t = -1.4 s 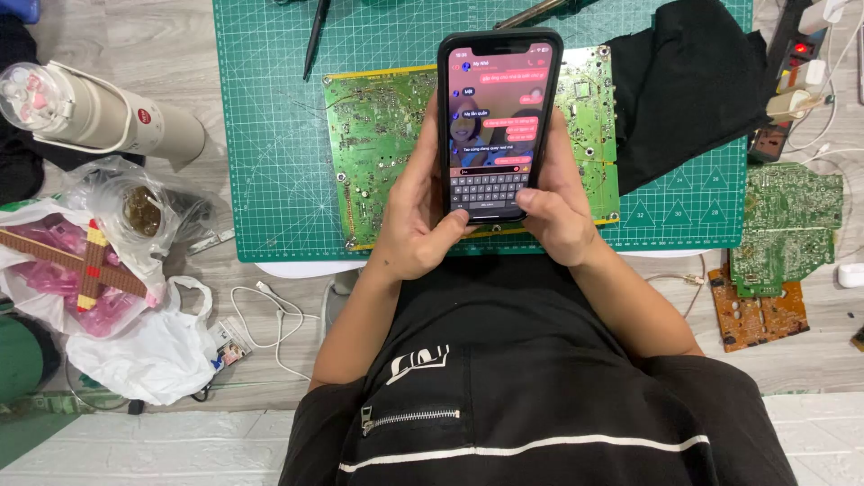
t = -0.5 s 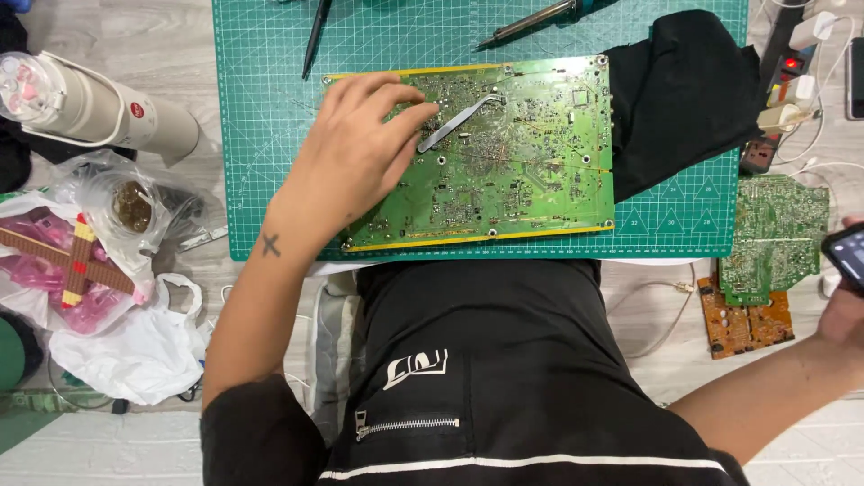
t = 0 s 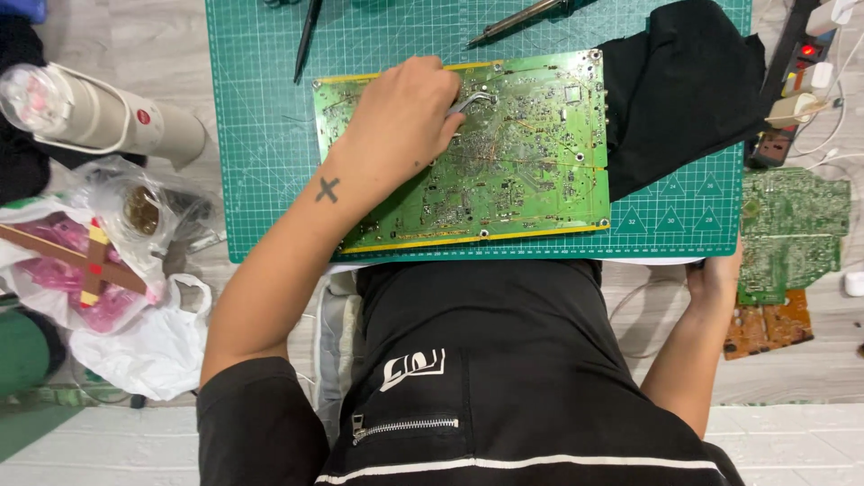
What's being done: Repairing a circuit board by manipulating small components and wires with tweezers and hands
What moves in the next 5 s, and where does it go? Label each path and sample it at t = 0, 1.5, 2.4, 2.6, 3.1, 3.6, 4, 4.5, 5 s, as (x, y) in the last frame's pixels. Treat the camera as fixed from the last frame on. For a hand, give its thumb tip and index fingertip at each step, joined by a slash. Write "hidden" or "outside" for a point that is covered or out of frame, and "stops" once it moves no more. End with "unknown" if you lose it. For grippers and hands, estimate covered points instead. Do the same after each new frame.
black smartphone with chat screen: (697, 266) (632, 276) stops
curved metal tweezers: (462, 107) (426, 72) (408, 86) (413, 89) (414, 87) (419, 90) (430, 96) (419, 92) (433, 103)
left hand: (457, 115)/(429, 114) (482, 41)/(475, 38) (467, 57)/(456, 56) (470, 64)/(450, 62) (464, 59)/(441, 59) (466, 69)/(448, 78) (461, 79)/(453, 87) (466, 71)/(449, 75) (470, 82)/(460, 88)
right hand: (680, 204)/(668, 195) (671, 107)/(680, 96) (457, 119)/(457, 117) (459, 122)/(455, 122) (456, 109)/(459, 102) (468, 88)/(471, 96) (474, 96)/(471, 88) (465, 95)/(472, 92) (472, 92)/(477, 95)

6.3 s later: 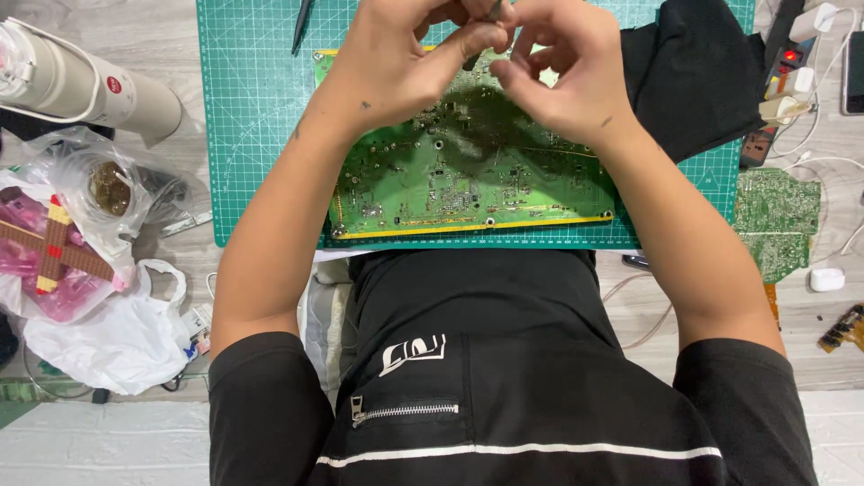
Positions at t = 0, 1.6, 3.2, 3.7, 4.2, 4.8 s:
curved metal tweezers: (489, 20) (510, 32) hidden hidden (530, 80) (538, 103)
right hand: (496, 58)/(502, 39) (496, 60)/(507, 47) (508, 59)/(521, 72) unknown

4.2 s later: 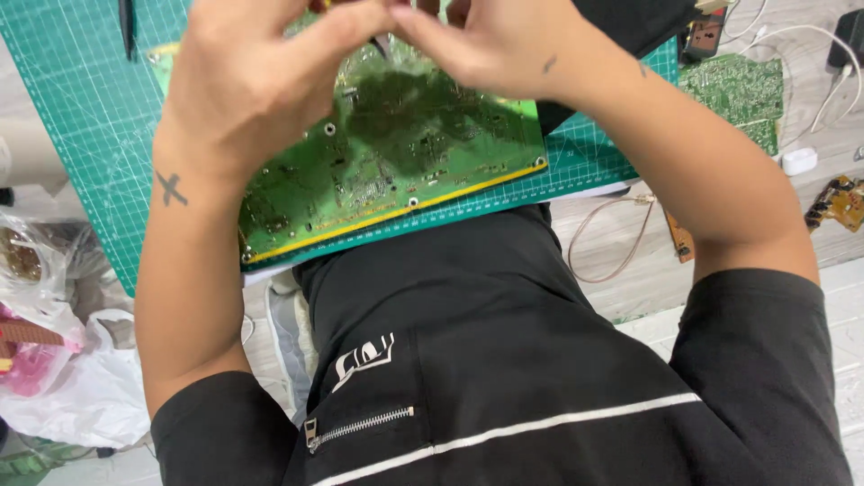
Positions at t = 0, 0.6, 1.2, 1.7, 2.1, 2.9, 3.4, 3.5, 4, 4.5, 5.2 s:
black smartphone with chat screen: (617, 190) (617, 190) (617, 190) (617, 190) (617, 190) (611, 191) (596, 193) (596, 196) (576, 230) stops
curved metal tweezers: (375, 36) (391, 64) (386, 83) (323, 1) outside outside outside outside outside outside outside
left hand: (330, 6)/(388, 8) (372, 19)/(401, 37) (366, 9)/(386, 35) outside outside outside outside outside outside outside (310, 0)/outside

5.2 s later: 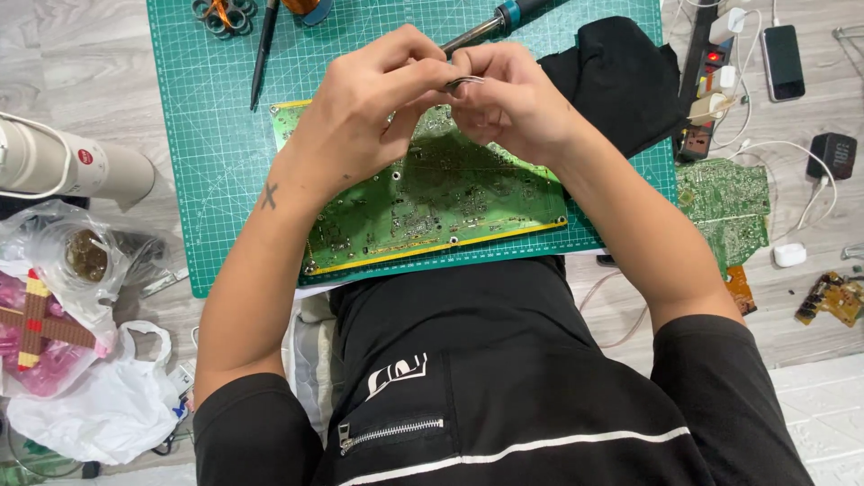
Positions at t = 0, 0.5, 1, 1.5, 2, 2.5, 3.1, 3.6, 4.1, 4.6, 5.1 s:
curved metal tweezers: (455, 84) (431, 61) (430, 62) (425, 65) (433, 70) (435, 72) (435, 76) (448, 79) (453, 84) (435, 73) (439, 72)
left hand: (438, 85)/(455, 81) (440, 90)/(444, 75) (441, 93)/(440, 84) (436, 91)/(427, 88) (432, 93)/(420, 94) (429, 98)/(433, 93) (443, 90)/(436, 93) (438, 94)/(448, 90) (437, 94)/(441, 90) (432, 95)/(421, 94) (438, 94)/(436, 92)

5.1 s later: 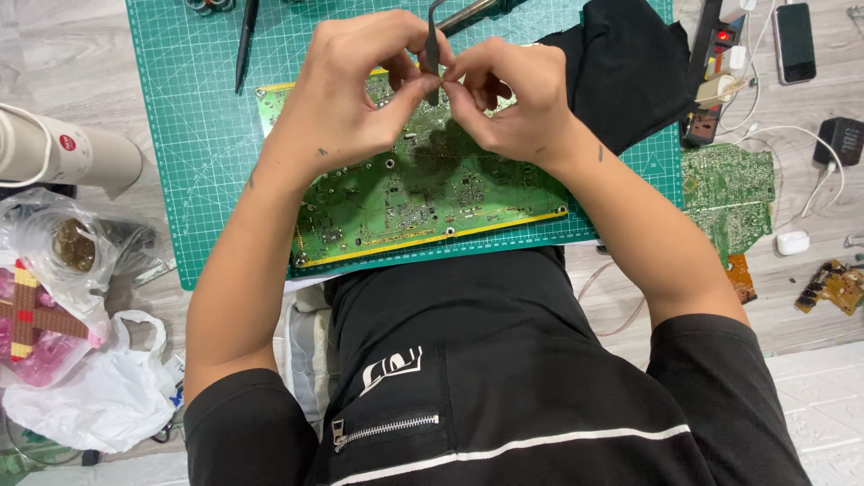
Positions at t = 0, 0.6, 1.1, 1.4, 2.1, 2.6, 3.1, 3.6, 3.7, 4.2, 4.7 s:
curved metal tweezers: (432, 51) (458, 100) (436, 53) (449, 59) (431, 59) (430, 53) (443, 59) (456, 84) (463, 96) (451, 71) (442, 61)
left hand: (431, 77)/(429, 74) (441, 74)/(449, 88) (429, 71)/(438, 59) (417, 72)/(440, 62) (434, 72)/(435, 74) (439, 79)/(413, 79) (424, 64)/(441, 58) (424, 68)/(442, 74) (441, 75)/(447, 78) (411, 68)/(436, 68) (422, 70)/(431, 69)
right hand: (450, 81)/(455, 81) (461, 94)/(460, 96) (444, 68)/(450, 69) (442, 73)/(459, 77) (461, 60)/(464, 65) (451, 76)/(461, 77) (446, 70)/(453, 69) (445, 72)/(456, 83) (453, 87)/(461, 92) (444, 71)/(451, 73) (450, 70)/(456, 74)

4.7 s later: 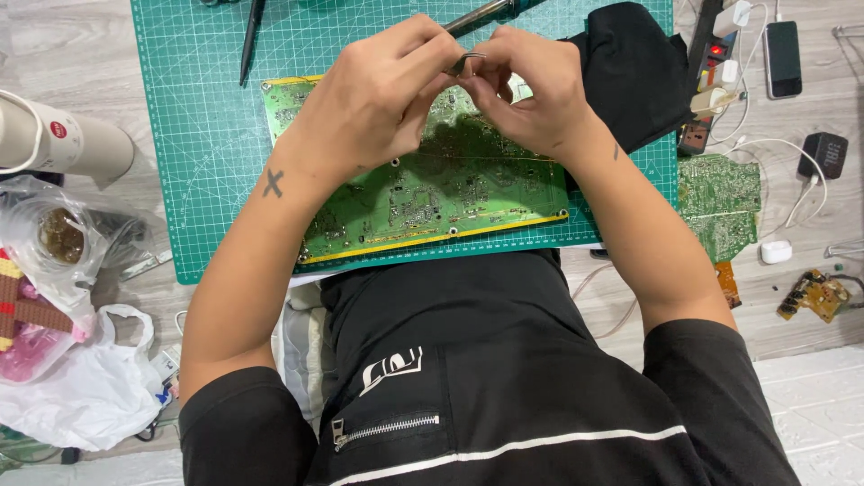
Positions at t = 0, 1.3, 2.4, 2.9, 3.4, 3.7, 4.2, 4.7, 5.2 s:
curved metal tweezers: (460, 63) (470, 104) (455, 57) (459, 64) (464, 72) (477, 96) (467, 81) (458, 64) (477, 106)
left hand: (439, 71)/(449, 71) (451, 73)/(443, 100) (429, 62)/(444, 66) (439, 70)/(449, 72) (434, 75)/(451, 75) (441, 80)/(462, 87) (441, 77)/(448, 85) (431, 70)/(444, 69) (449, 77)/(448, 89)
right hand: (464, 72)/(471, 76) (461, 85)/(458, 95) (459, 76)/(469, 65) (463, 78)/(468, 78) (464, 82)/(467, 86) (457, 92)/(460, 99) (451, 88)/(457, 88) (462, 71)/(468, 78) (466, 100)/(446, 104)

